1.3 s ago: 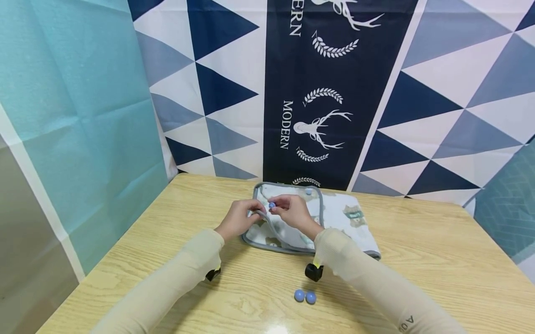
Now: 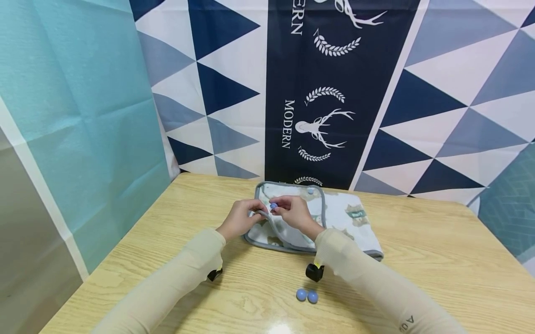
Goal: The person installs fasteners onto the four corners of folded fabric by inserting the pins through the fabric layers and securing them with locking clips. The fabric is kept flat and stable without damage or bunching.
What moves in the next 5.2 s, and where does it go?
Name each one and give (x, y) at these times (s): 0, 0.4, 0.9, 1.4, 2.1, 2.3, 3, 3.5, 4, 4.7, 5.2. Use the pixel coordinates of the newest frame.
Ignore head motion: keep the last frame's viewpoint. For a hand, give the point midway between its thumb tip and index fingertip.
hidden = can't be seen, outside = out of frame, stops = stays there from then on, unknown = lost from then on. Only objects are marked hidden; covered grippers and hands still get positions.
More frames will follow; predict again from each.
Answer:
left hand: (275, 215) (275, 215) (276, 215) (276, 216) (275, 215) (275, 214) (273, 212) (255, 234) (227, 250) (223, 254) (234, 248)
right hand: (281, 207) (281, 207) (281, 208) (280, 208) (278, 209) (280, 209) (280, 215) (305, 194) (325, 188) (334, 192) (312, 199)

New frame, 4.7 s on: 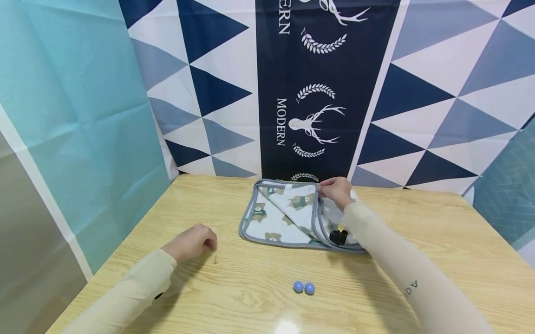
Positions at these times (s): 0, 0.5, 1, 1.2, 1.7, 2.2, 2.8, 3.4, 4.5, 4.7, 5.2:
small fastener pin: hidden hidden hidden hidden hidden hidden (248, 223) (253, 212) hidden hidden hidden
left hand: (221, 250) (231, 244) (238, 239) (241, 238) (245, 237) (246, 233) (253, 223) (261, 214) (270, 199) (273, 203) (274, 205)
right hand: (328, 187) (307, 195) (270, 230) (264, 237) (261, 239) (264, 224) (269, 206) (275, 199) (274, 200) stops

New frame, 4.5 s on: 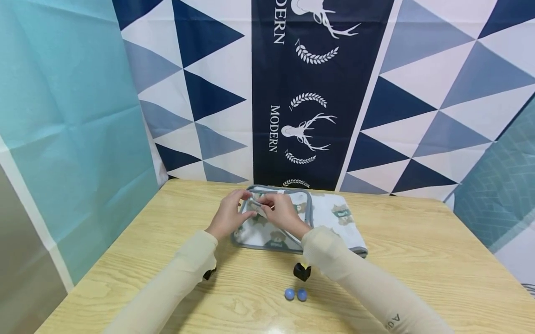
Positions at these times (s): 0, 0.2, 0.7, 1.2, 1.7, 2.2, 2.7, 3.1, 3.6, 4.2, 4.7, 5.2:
round blue locking clip: (289, 294) (289, 294) (289, 294) (289, 294) (289, 294) (289, 294) (289, 294) (289, 294) (284, 288) (268, 219) (267, 209) (265, 209)
left hand: (263, 205) (266, 209) (267, 211) (266, 213) (267, 212) (264, 213) (263, 216) (263, 220) (261, 221) (262, 219) (266, 217) (268, 216)
right hand: (267, 205) (268, 207) (267, 208) (268, 210) (269, 209) (267, 212) (282, 228) (293, 288) (291, 291) (276, 222) (275, 211) (273, 210)

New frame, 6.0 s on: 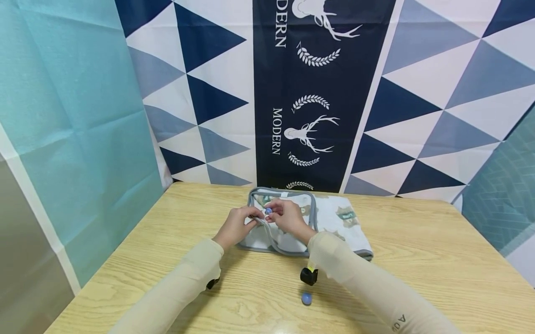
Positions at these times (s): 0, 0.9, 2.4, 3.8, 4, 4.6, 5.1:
left hand: (271, 220) (272, 221) (268, 220) (221, 272) (220, 273) (229, 269) (237, 256)
right hand: (276, 212) (276, 213) (274, 216) (304, 194) (314, 193) (317, 199) (273, 222)

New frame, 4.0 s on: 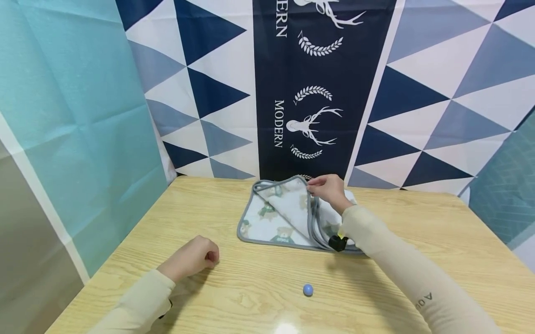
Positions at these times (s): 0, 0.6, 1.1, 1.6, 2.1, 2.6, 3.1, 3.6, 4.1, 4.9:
left hand: (223, 266) (231, 263) (239, 250) (246, 242) (249, 239) (255, 226) (261, 219) (262, 212) (262, 211) (260, 208)
right hand: (316, 187) (320, 193) (276, 216) (261, 243) (265, 231) (271, 212) (274, 207) (272, 209) (270, 210) (268, 213)

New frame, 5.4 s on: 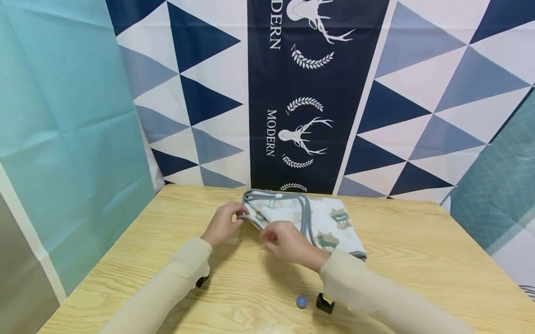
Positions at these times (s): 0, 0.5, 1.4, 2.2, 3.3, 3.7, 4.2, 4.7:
round blue locking clip: (302, 302) (302, 303) (277, 241) (260, 208) stops
right hand: (272, 242) (304, 308) (286, 243) (267, 206) stops

